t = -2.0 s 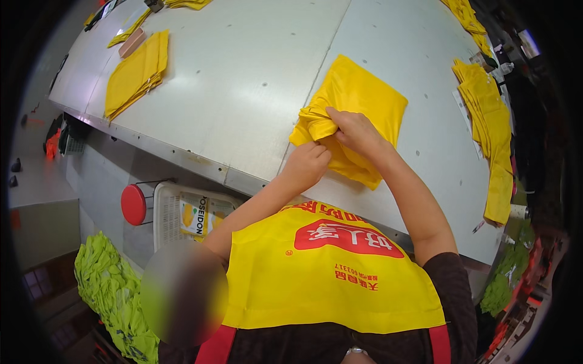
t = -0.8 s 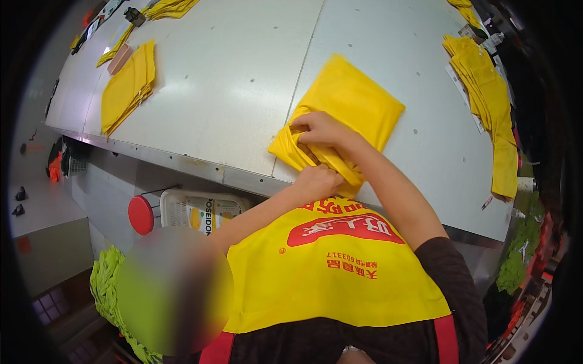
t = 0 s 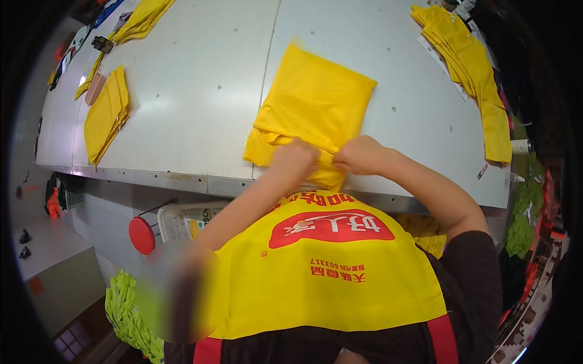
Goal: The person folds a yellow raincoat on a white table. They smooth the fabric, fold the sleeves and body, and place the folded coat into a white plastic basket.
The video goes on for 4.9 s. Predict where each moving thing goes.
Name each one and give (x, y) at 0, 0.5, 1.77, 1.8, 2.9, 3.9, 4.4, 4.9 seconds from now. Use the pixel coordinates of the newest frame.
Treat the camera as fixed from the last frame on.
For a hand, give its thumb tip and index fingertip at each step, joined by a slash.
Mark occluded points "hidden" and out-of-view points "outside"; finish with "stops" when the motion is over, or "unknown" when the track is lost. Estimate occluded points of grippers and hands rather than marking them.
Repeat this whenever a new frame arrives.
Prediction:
yellow raincoat pouch with POSEIDON label: (312, 114) (309, 116) (322, 113) (322, 113) (323, 119) (277, 148) (220, 263) (221, 279)
left hand: (322, 167)/(313, 162) (311, 160)/(305, 155) (337, 149)/(333, 147) (337, 149)/(333, 147) (296, 148)/(290, 139) (244, 210)/(241, 209) (204, 312)/(207, 308) (245, 306)/(247, 307)
right hand: (341, 166)/(347, 164) (336, 155)/(339, 150) (371, 146)/(376, 152) (371, 147)/(376, 153) (332, 184)/(329, 148) (317, 148)/(320, 138) (212, 273)/(212, 262) (233, 254)/(231, 244)

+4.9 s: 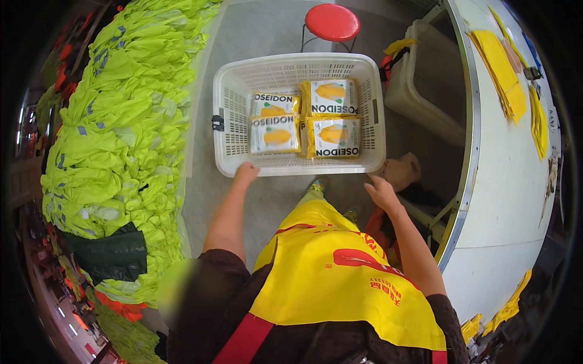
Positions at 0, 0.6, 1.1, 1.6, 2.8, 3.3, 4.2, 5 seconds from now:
yellow hooded raincoat: hidden hidden (345, 296) (341, 297) outside (440, 330) (470, 355) outside
left hand: (258, 170)/(253, 169) (334, 179)/(334, 171) (406, 292)/(412, 294) (409, 321)/(422, 320) (426, 283)/(421, 280) (442, 280)/(438, 279) (488, 231)/(506, 212) (439, 305)/(441, 302)
right hand: (366, 186)/(372, 182) (346, 270)/(346, 270) (318, 278)/(316, 275) (342, 287)/(345, 285) outside outside/(470, 360) outside outside

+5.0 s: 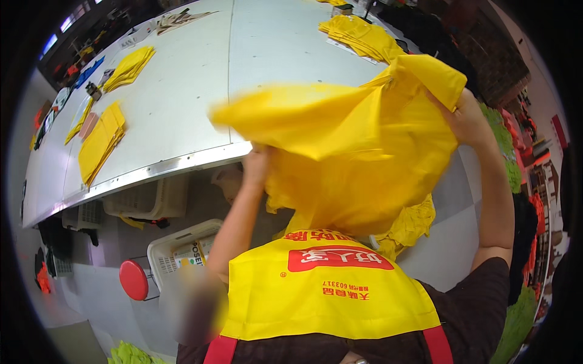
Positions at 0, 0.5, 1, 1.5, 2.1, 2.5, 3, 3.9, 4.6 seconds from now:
yellow hooded raincoat: (355, 146) (301, 139) (324, 120) (305, 64) (283, 82) (270, 80) (276, 42) (273, 81) (274, 64)
left hand: (277, 140)/(278, 133) (263, 183)/(277, 167) (169, 143)/(170, 125) (158, 61)/(160, 53) (222, 84)/(220, 79) (253, 94)/(257, 86) (219, 76)/(222, 64) (262, 88)/(254, 81) (284, 80)/(275, 70)
right hand: (428, 96)/(425, 81) (367, 213)/(352, 195) (418, 111)/(398, 98) (370, 48)/(364, 27) (318, 115)/(315, 114) (283, 100)/(287, 103) (295, 12)/(295, 16) (288, 56)/(288, 50) (267, 23)/(269, 23)

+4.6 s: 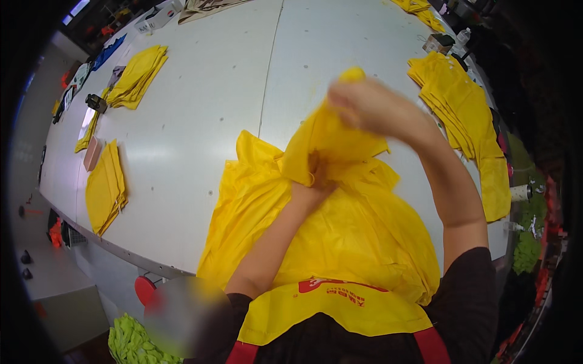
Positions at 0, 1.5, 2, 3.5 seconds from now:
yellow hooded raincoat: (323, 218) (320, 245) (328, 255) (321, 240)
left hand: (336, 186)/(327, 162) (292, 275)/(304, 278) (264, 224)/(285, 205) (325, 282)/(322, 277)
right hand: (331, 111)/(336, 108) (309, 274)/(302, 264) (390, 258)/(384, 246) (388, 204)/(393, 198)

